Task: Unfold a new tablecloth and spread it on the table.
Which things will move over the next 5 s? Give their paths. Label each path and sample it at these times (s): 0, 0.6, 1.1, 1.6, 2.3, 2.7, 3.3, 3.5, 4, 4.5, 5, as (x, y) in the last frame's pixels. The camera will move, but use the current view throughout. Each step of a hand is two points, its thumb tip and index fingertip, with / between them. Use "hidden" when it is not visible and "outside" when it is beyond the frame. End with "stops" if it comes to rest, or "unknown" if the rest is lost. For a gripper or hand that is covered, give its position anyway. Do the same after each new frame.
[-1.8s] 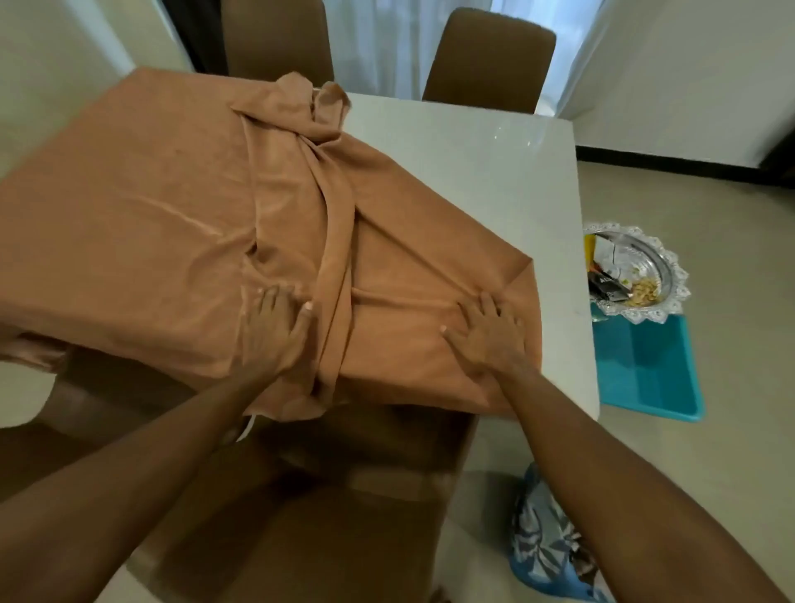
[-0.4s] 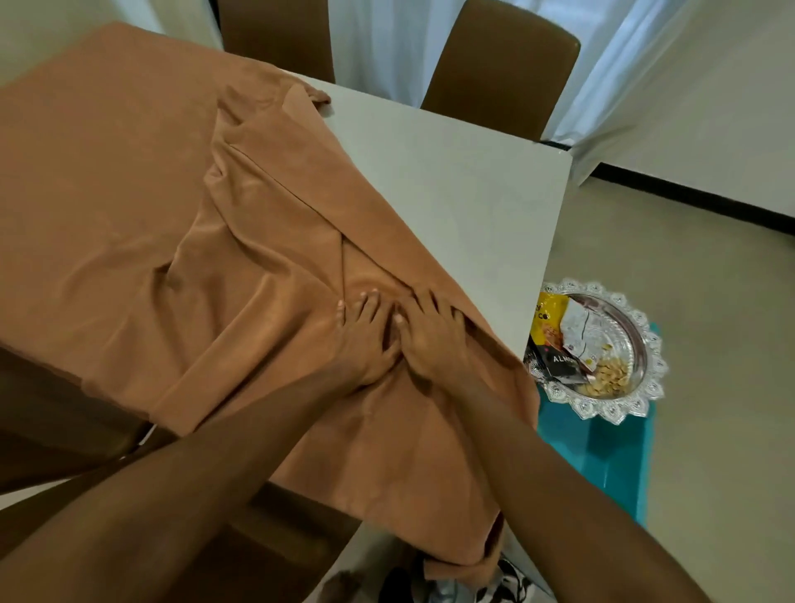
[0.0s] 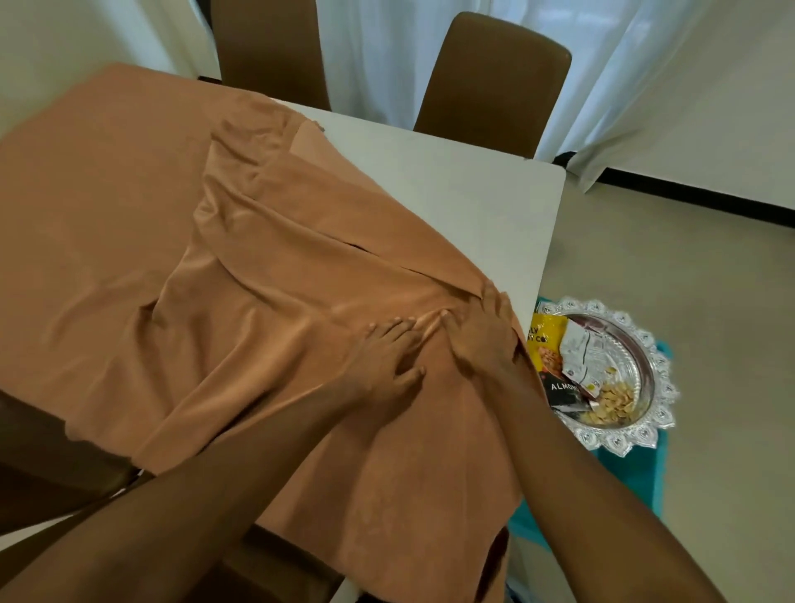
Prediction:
orange-brown tablecloth: (224, 292) (218, 292) (254, 272) (316, 248) (308, 228) (325, 220) (346, 223) (355, 217) (359, 223) (327, 229) (301, 242)
left hand: (423, 365)/(421, 327) (387, 311)/(385, 280) (416, 265)/(402, 241) (470, 241)/(458, 213) (439, 203)/(423, 190) (478, 202)/(456, 173) (498, 187)/(484, 169) (511, 211)/(496, 179) (519, 185)/(503, 158) (496, 213)/(482, 184) (452, 312)/(445, 278)
right hand: (447, 309)/(477, 289) (420, 285)/(422, 261) (438, 240)/(432, 221) (549, 215)/(556, 195) (511, 180)/(517, 172) (502, 183)/(504, 171) (553, 170)/(554, 167) (559, 171)/(564, 162) (529, 172)/(539, 158) (492, 186)/(503, 168) (467, 227)/(475, 215)

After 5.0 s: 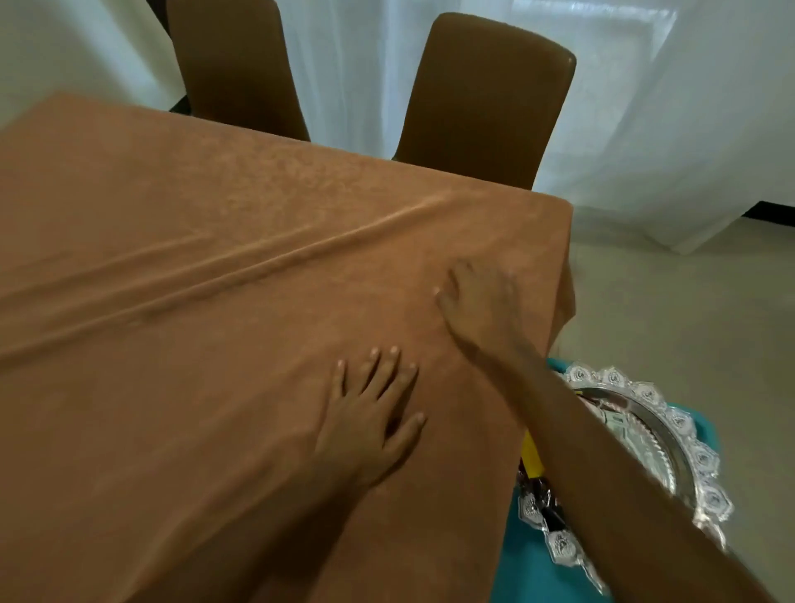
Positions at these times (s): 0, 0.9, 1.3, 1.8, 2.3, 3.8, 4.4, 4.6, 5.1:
orange-brown tablecloth: (217, 329) (78, 457) (123, 442) (137, 404) (43, 423) outside outside outside outside
left hand: (418, 415)/(412, 364) outside (220, 602)/(220, 525) outside/(214, 564) outside outside outside outside outside
right hand: (441, 293)/(454, 274) outside/(421, 591) outside outside/(230, 536) (147, 569)/(204, 518) outside outside outside outside

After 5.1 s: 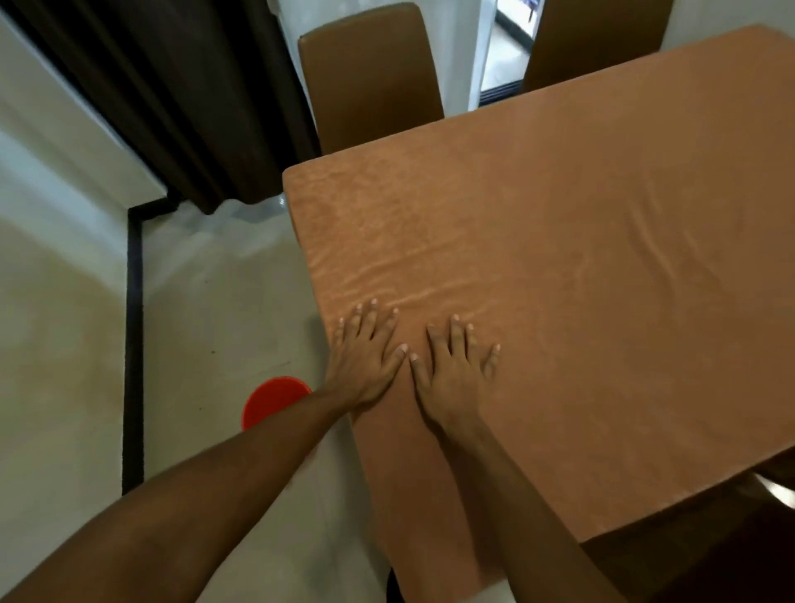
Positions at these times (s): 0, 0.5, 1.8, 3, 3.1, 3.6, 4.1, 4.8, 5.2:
orange-brown tablecloth: (596, 274) (572, 233) (467, 186) (510, 231) (511, 233) (583, 262) (649, 284) (727, 280) outside
left hand: (401, 346)/(392, 308) (376, 236)/(372, 211) (305, 150)/(310, 169) (399, 249)/(409, 229) (418, 283)/(430, 262) (554, 415)/(552, 379) (675, 482)/(659, 433) outside/(775, 382) outside
right hand: (417, 356)/(433, 330) (377, 267)/(389, 249) (326, 154)/(339, 144) (481, 394)/(520, 381) (467, 421)/(509, 405) (428, 510)/(462, 478) (724, 462)/(701, 451) outside outside

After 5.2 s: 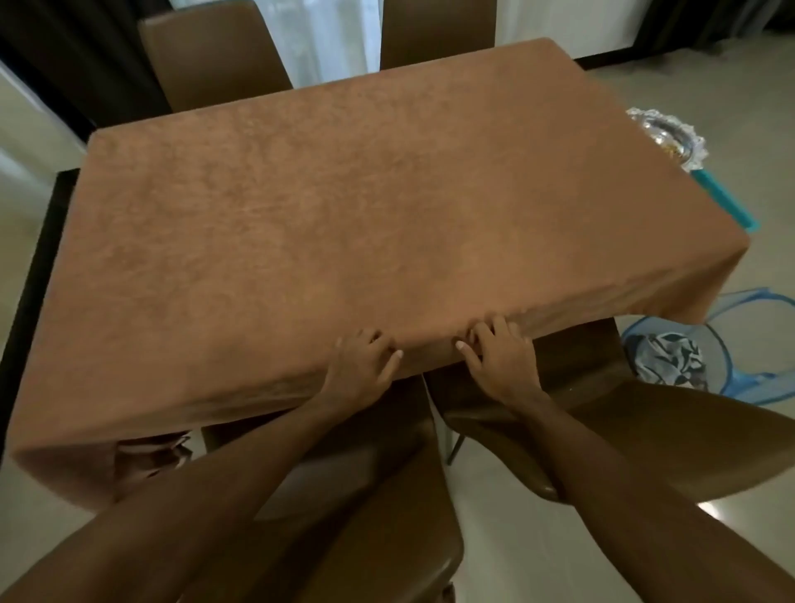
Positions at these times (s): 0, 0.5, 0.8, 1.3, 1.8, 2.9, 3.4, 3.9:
orange-brown tablecloth: (366, 224) (366, 210) (370, 219) (374, 218) (399, 214) (392, 238) (395, 236) (405, 236)
left hand: (396, 353)/(388, 351) (368, 234)/(349, 217) (393, 202)/(370, 188) (610, 217)/(580, 196) (685, 200)/(652, 190) (540, 55)/(516, 53) (541, 54)/(518, 54) (600, 114)/(584, 109)
right hand: (461, 343)/(474, 343) (423, 257)/(426, 241) (477, 235)/(478, 219) (632, 207)/(632, 193) (689, 192)/(678, 175) (535, 51)/(532, 42) (542, 44)/(549, 34) (607, 108)/(594, 102)

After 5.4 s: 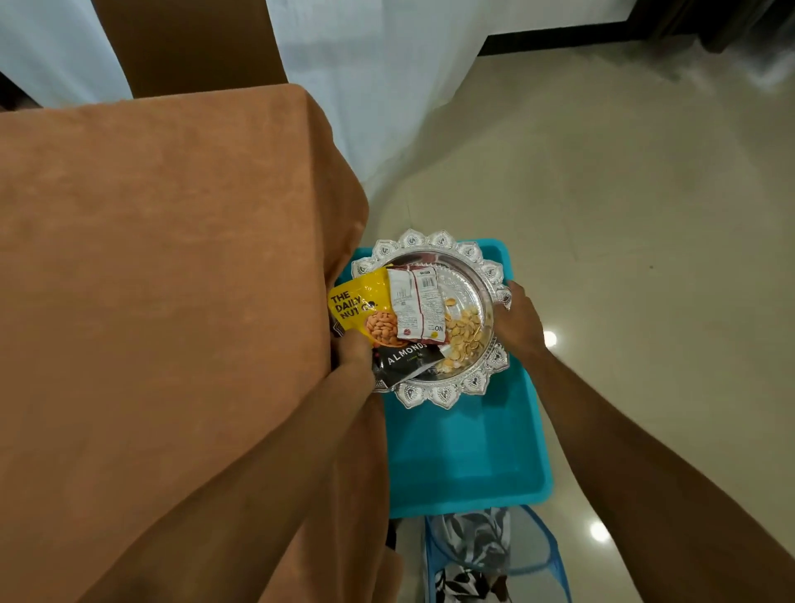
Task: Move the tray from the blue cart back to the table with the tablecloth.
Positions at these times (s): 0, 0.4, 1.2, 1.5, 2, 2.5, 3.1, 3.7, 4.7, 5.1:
ornate silver tray: (429, 318) (442, 327) (542, 441) (507, 591) outside outside outside outside outside outside
yellow and black almond bag: (379, 328) (394, 323) (447, 413) (367, 573) outside outside outside outside outside outside
small white and red packet: (417, 303) (436, 308) (530, 392) (488, 522) outside outside outside outside outside outside
loose pale nuts: (462, 338) (477, 350) (572, 461) (558, 575) outside outside outside outside outside outside
left hand: (358, 337)/(365, 332) (350, 323)/(364, 327) (429, 390)/(397, 384) (349, 544)/(327, 516) outside outside outside outside outside outside
right hand: (497, 301)/(506, 283) (523, 321)/(527, 300) (639, 412)/(692, 413) (647, 543)/(706, 521) outside outside outside outside outside outside

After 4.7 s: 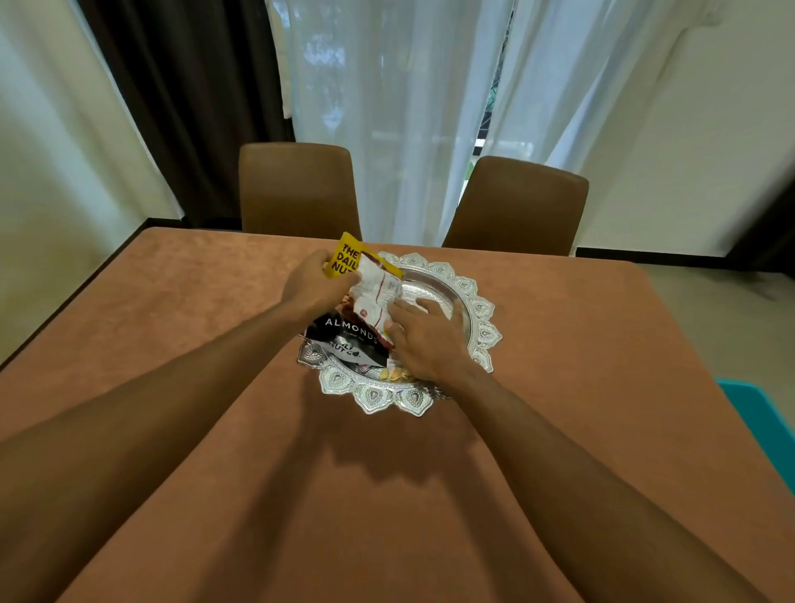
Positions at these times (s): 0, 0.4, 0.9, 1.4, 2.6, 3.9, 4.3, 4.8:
yellow and black almond bag: (348, 305) (350, 304) (372, 275) (355, 262) (354, 273) stops
loose pale nuts: (397, 372) (397, 372) (405, 367) (402, 364) hidden (375, 352) (377, 344) (381, 332)
left hand: (361, 272)/(345, 264) (368, 313)/(346, 252) (365, 281)/(391, 217) (372, 308)/(391, 293) (411, 367)/(388, 382) (378, 320)/(392, 333) (364, 300)/(388, 311) (379, 304)/(389, 307)
right hand: (391, 318)/(388, 306) (396, 326)/(383, 300) (412, 341)/(401, 348) (405, 343)/(392, 336) (413, 360)/(429, 372) (403, 275)/(426, 314) (344, 300)/(372, 334) (384, 272)/(373, 303)

